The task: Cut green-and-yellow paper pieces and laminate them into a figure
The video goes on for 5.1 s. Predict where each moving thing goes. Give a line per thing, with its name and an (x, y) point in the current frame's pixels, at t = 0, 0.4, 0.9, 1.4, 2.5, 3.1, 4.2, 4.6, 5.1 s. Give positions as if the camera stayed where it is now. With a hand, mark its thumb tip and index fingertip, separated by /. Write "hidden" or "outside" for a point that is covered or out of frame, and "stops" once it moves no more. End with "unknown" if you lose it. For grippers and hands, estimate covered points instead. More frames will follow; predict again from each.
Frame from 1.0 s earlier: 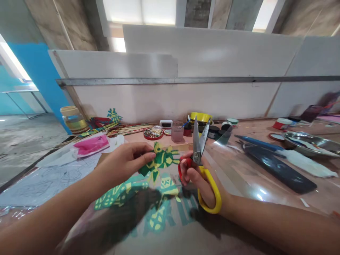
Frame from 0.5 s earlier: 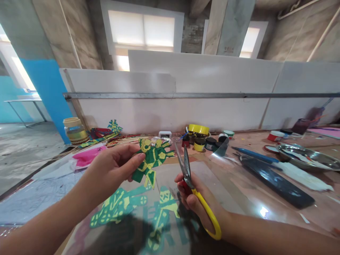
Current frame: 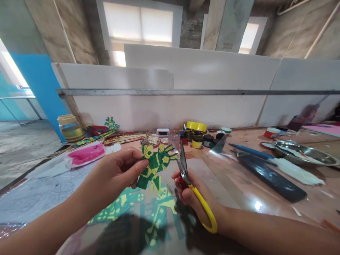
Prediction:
scissors with yellow and red handles: (188, 183) (189, 182) (188, 182) (186, 182) (184, 187) (185, 193) (183, 190) (184, 182) (182, 190)
green-and-yellow spiky paper figure: (155, 164) (156, 164) (153, 163) (149, 162) (139, 166) (145, 181) (136, 179) (150, 155) (141, 153)
left hand: (147, 162)/(139, 171) (149, 165)/(141, 174) (148, 162)/(139, 172) (144, 158)/(136, 166) (137, 156)/(127, 170) (144, 170)/(129, 183) (135, 156)/(138, 161) (144, 162)/(138, 172) (141, 153)/(133, 164)
right hand: (183, 191)/(174, 180) (186, 189)/(174, 181) (182, 188)/(174, 182) (180, 191)/(173, 185) (174, 196)/(170, 189) (179, 204)/(169, 187) (174, 200)/(169, 189) (178, 187)/(172, 182) (174, 197)/(167, 188)

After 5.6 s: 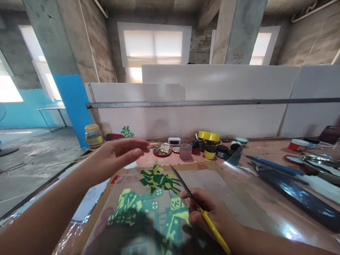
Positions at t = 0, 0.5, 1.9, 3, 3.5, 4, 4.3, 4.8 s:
scissors with yellow and red handles: (197, 204) (196, 203) (201, 190) (199, 201) (203, 206) (202, 201) (201, 200) (201, 198)
green-and-yellow spiky paper figure: (158, 180) (156, 184) (168, 166) (153, 169) (162, 178) (161, 177) (160, 175) (158, 164)
left hand: (147, 154)/(152, 147) (156, 168)/(157, 167) (160, 168)/(159, 169) (162, 179)/(162, 180) (172, 183)/(168, 185) (172, 183)/(169, 183) (168, 183)/(165, 184) (167, 165)/(161, 188)
right hand: (183, 215)/(181, 203) (184, 215)/(182, 204) (190, 194)/(186, 191) (198, 211)/(182, 201) (200, 213)/(183, 202) (202, 210)/(185, 203) (199, 208)/(185, 203) (197, 205)/(184, 200)

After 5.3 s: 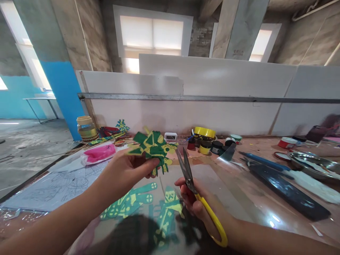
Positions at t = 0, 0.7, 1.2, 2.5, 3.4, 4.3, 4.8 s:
scissors with yellow and red handles: (194, 191) (193, 200) (196, 198) (199, 183) (195, 207) (186, 196) (193, 183)
green-and-yellow spiky paper figure: (152, 149) (159, 156) (159, 153) outside outside (178, 221) (178, 217)
left hand: (161, 160)/(156, 169) (165, 171)/(156, 183) (167, 169)/(157, 186) (160, 218)/(171, 214) (160, 213)/(168, 210) (163, 200)/(161, 198) (169, 192)/(168, 195)
right hand: (194, 202)/(177, 188) (185, 217)/(173, 193) (189, 206)/(177, 189) (187, 186)/(185, 177) (180, 209)/(175, 201) (179, 199)/(175, 189) (181, 194)/(182, 181)

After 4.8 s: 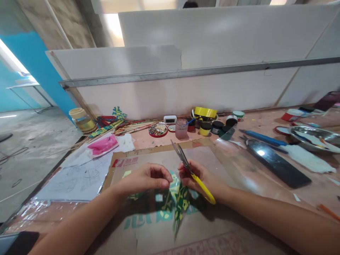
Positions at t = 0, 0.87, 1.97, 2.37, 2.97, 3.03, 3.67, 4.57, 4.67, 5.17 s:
scissors with yellow and red handles: (191, 173) (211, 167) (202, 173) (203, 156) (195, 159) (195, 159) (193, 163) (193, 168) (193, 170) (193, 176)
green-and-yellow spiky paper figure: (179, 202) (182, 167) (186, 191) (184, 182) (180, 185) (180, 184) (179, 186) (180, 192) (180, 194) (179, 199)
left hand: (170, 184)/(169, 184) (165, 165)/(161, 170) (177, 181)/(173, 186) (142, 152)/(138, 157) (154, 137)/(152, 139) (153, 137)/(151, 138) (157, 139)/(158, 137) (147, 158)/(145, 156) (145, 158)/(142, 157) (146, 158)/(148, 157)
right hand: (181, 183)/(181, 171) (194, 174)/(201, 156) (188, 175)/(190, 168) (190, 161)/(194, 154) (183, 166)/(187, 158) (183, 167)/(186, 158) (182, 171)/(184, 162) (181, 175)/(183, 166) (181, 177)/(183, 167) (179, 179)/(182, 174)

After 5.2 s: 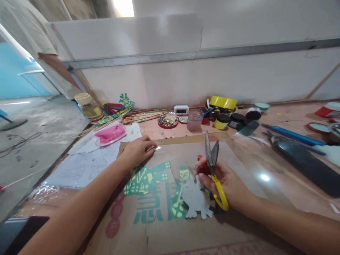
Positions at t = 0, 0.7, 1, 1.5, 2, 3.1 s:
scissors with yellow and red handles: (212, 174) (210, 173) (208, 173) (207, 176) (207, 180) (209, 180)
green-and-yellow spiky paper figure: (195, 198) (197, 199) (196, 200) (196, 204) stops
left hand: (154, 149)/(157, 148) (149, 144)/(152, 144) (136, 135)/(137, 134) (157, 136)/(157, 132) (149, 134)/(149, 131) (159, 130)/(158, 129)
right hand: (196, 176)/(199, 170) (197, 176)/(198, 169) (195, 178)/(197, 170) (194, 180)/(195, 174) (195, 180)/(194, 177) (196, 179)/(196, 174)

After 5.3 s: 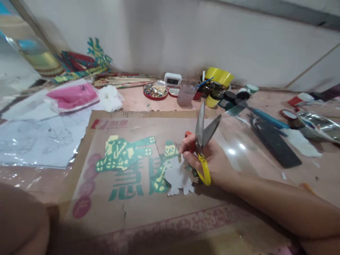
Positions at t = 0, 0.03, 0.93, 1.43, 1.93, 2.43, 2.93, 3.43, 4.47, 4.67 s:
scissors with yellow and red handles: (200, 149) (201, 147) (225, 126) (280, 99) (256, 56) (279, 36) hidden (296, 44) (188, 116) (176, 130)
green-and-yellow spiky paper figure: (180, 176) (179, 173) (192, 153) (208, 126) (189, 108) (197, 92) (170, 59) (187, 80) hidden hidden
right hand: (184, 154)/(187, 147) (185, 152)/(188, 145) (206, 130)/(211, 121) (241, 107)/(251, 96) (238, 63)/(233, 66) (216, 78)/(232, 48) unknown

